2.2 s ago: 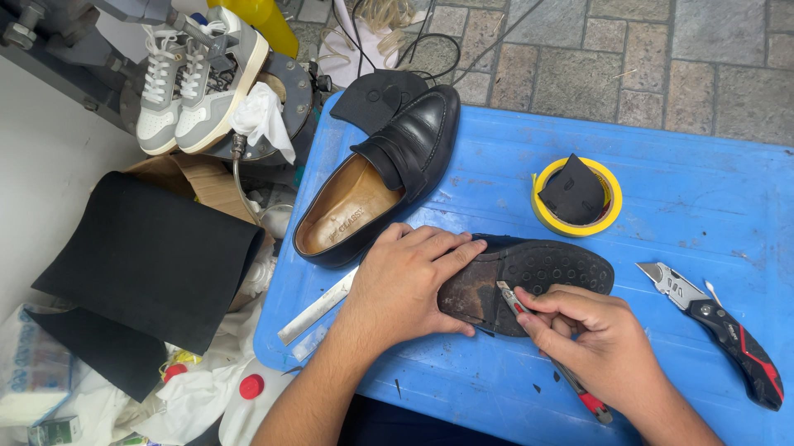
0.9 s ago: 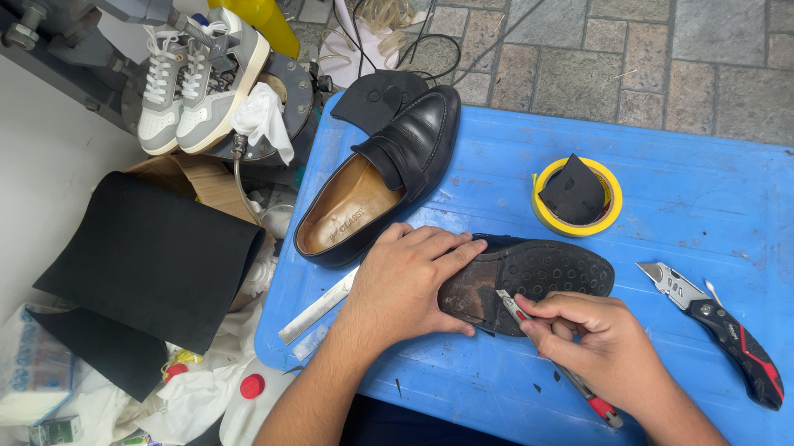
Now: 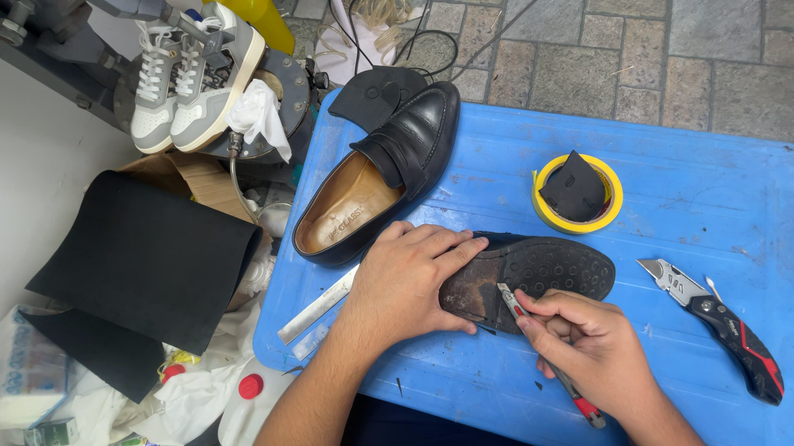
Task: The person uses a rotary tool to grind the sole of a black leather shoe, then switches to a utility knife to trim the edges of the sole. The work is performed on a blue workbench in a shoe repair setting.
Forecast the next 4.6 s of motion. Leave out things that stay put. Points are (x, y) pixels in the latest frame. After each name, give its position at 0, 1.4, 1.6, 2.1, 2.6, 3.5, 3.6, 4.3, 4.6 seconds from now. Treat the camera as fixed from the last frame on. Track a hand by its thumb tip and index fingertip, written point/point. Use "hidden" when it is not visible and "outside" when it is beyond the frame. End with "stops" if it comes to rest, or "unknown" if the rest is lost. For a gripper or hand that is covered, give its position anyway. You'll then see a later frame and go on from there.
slim red and silver snap-off knife: (551, 356) (528, 269) (525, 274) (518, 320) (521, 290) (517, 305) (515, 322) (548, 352) (553, 369)
left hand: (468, 337)/(483, 241) (472, 339)/(483, 241) (473, 339)/(485, 241) (474, 340)/(483, 242) (473, 339)/(484, 242) (472, 340)/(483, 243) (473, 340)/(484, 242) (500, 301)/(488, 236) (481, 299)/(504, 239)
right hand: (526, 327)/(512, 302) (552, 304)/(534, 265) (554, 313)/(535, 273) (546, 350)/(528, 312) (548, 328)/(531, 291) (543, 341)/(528, 308) (541, 357)/(527, 325) (541, 342)/(540, 305) (537, 350)/(531, 314)

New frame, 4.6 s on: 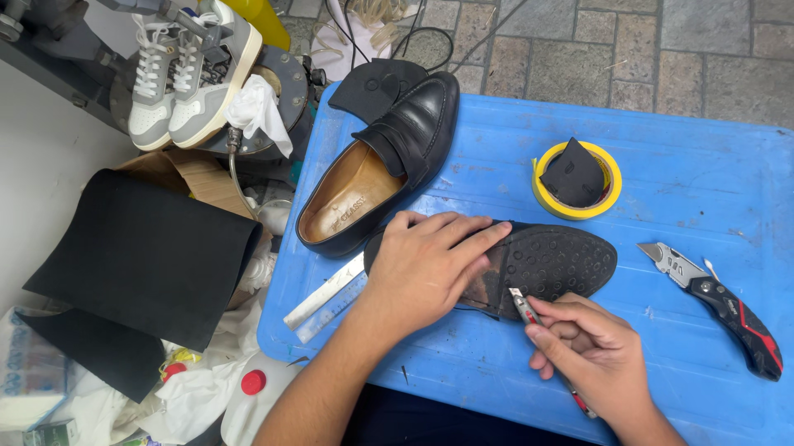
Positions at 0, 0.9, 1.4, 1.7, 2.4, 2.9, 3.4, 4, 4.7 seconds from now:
slim red and silver snap-off knife: (551, 351) (530, 335) (529, 336) (529, 337) (525, 343) (524, 349) (522, 353) (522, 356) (520, 360)
left hand: (481, 281)/(502, 223) (486, 324)/(491, 228) stops
right hand: (535, 334)/(528, 299) (513, 328)/(526, 303) (510, 327)/(523, 303) (510, 326)/(523, 304) (505, 329)/(517, 309) (504, 334)/(515, 318) (504, 339)/(515, 325) (504, 343)/(513, 327) (503, 347)/(514, 336)

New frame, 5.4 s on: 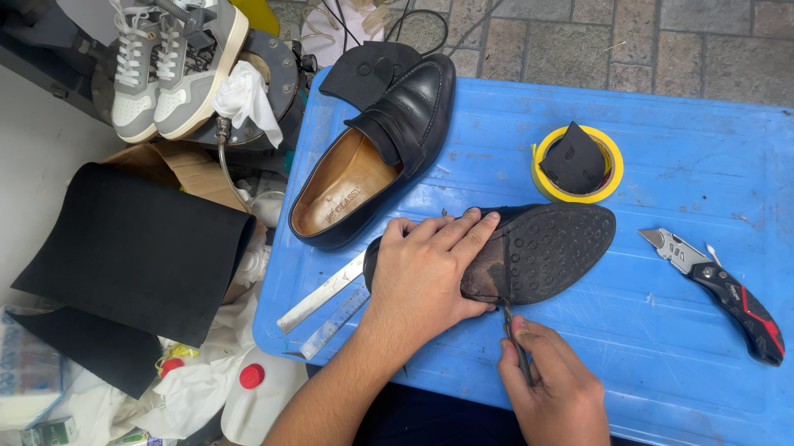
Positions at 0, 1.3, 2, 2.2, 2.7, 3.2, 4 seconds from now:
slim red and silver snap-off knife: (521, 354) (537, 321) (534, 320) (534, 322) stops
right hand: (504, 342)/(515, 330) (529, 329)/(522, 300) (525, 328)/(519, 305) (526, 330)/(519, 308) (527, 339)/(520, 314) (530, 332)/(523, 308) (526, 338)/(518, 317)

